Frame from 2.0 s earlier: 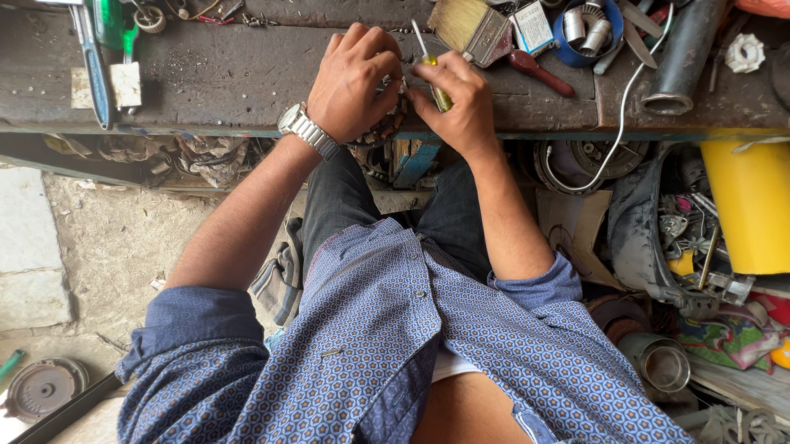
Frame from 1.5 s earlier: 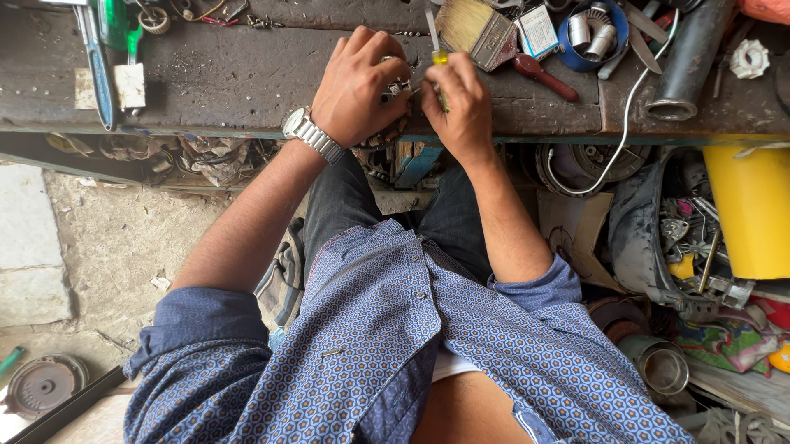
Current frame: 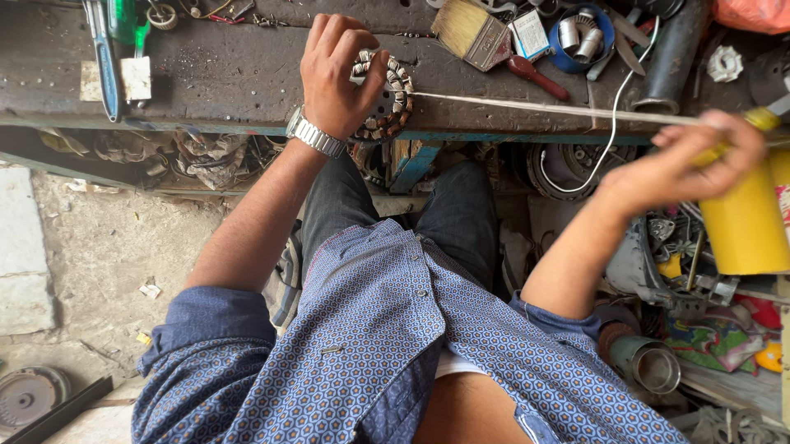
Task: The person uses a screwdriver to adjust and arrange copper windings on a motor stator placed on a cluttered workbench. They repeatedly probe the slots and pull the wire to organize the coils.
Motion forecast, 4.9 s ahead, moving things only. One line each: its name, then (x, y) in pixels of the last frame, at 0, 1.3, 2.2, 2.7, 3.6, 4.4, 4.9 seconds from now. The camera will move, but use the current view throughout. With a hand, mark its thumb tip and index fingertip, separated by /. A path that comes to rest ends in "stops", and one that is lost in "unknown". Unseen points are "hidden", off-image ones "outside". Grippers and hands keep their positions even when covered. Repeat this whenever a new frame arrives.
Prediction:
yellow-handled screwdriver: (755, 121) (539, 148) (444, 115) (444, 112) (445, 115) (427, 126) (446, 122)
white binding string: (555, 109) hidden (318, 123) (397, 91) (391, 82) (389, 75) (388, 71)
right hand: (718, 126)/(715, 124) (525, 165)/(546, 141) (438, 119)/(445, 101) (435, 114)/(440, 98) (437, 116)/(445, 101) (422, 122)/(431, 109) (437, 123)/(445, 110)

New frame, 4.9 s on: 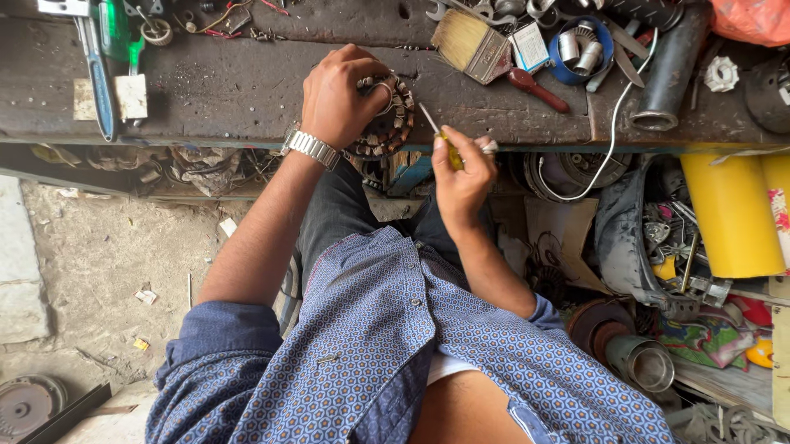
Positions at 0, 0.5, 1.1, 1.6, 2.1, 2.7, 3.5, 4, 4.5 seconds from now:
yellow-handled screwdriver: (444, 141) (444, 138) (449, 130) (453, 124) (456, 120) (452, 126) (442, 141) (439, 138) (430, 142)
right hand: (436, 142)/(443, 128) (436, 136)/(441, 127) (440, 129)/(443, 119) (446, 124)/(448, 116) (444, 120)/(446, 113) (446, 127)/(446, 120) (434, 138)/(440, 129) (431, 135)/(437, 129) (423, 139)/(431, 136)

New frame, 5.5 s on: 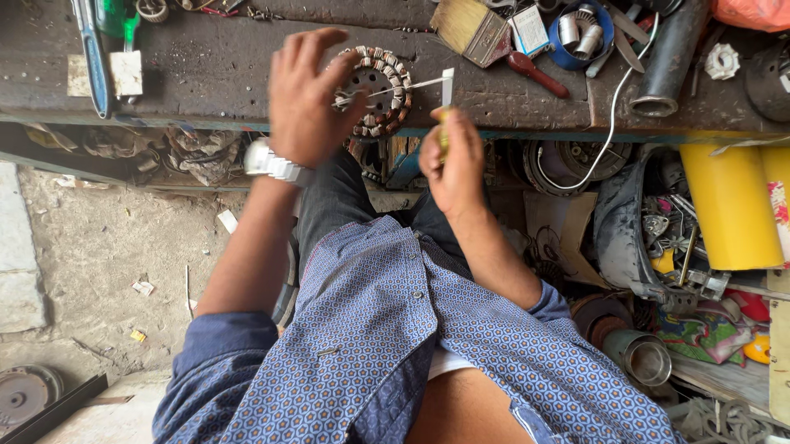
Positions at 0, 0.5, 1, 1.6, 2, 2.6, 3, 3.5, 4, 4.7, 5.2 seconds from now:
yellow-handled screwdriver: (444, 117) (618, 86) (586, 123) (554, 160) (537, 179) (428, 110) (432, 120) (440, 115) (443, 115) (434, 119) (440, 91)
white binding string: (417, 85) (481, 80) (582, 128) (421, 189) stops
left hand: (353, 89)/(349, 59) (226, 57)/(216, 56) (231, 55)/(219, 63) (225, 70)/(215, 81) (223, 67)/(215, 81) (208, 67)/(207, 81) (208, 69)/(206, 84) (205, 66)/(201, 88) (206, 65)/(201, 89) (206, 62)/(204, 83) (207, 67)/(201, 93)
right hand: (456, 113)/(438, 117) (651, 75)/(619, 73) (770, 146)/(755, 133) (545, 266)/(553, 263) (531, 181)/(533, 166) (412, 105)/(415, 91) (422, 113)/(425, 99) (428, 114)/(432, 103) (431, 115)/(432, 105) (423, 122)/(427, 109) (435, 101)/(435, 82)

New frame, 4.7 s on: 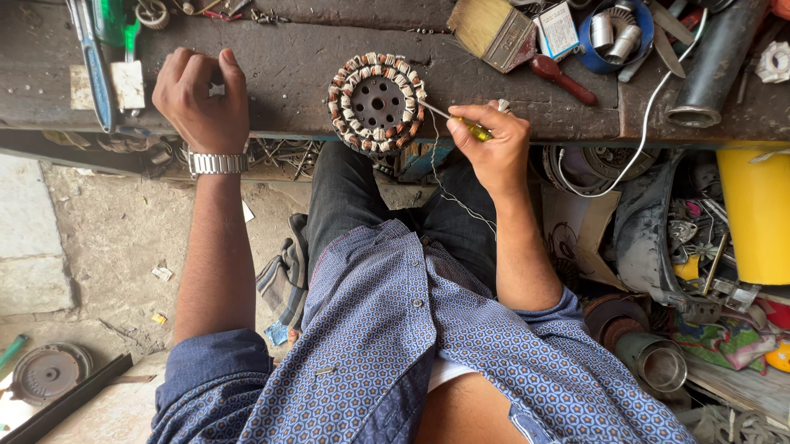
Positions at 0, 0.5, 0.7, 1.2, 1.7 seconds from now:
yellow-handled screwdriver: (460, 122) (469, 92) (464, 116) stops
right hand: (449, 125)/(454, 111) (463, 103)/(464, 82) (451, 116)/(453, 100) (457, 116)/(458, 105) (450, 116)/(453, 105)

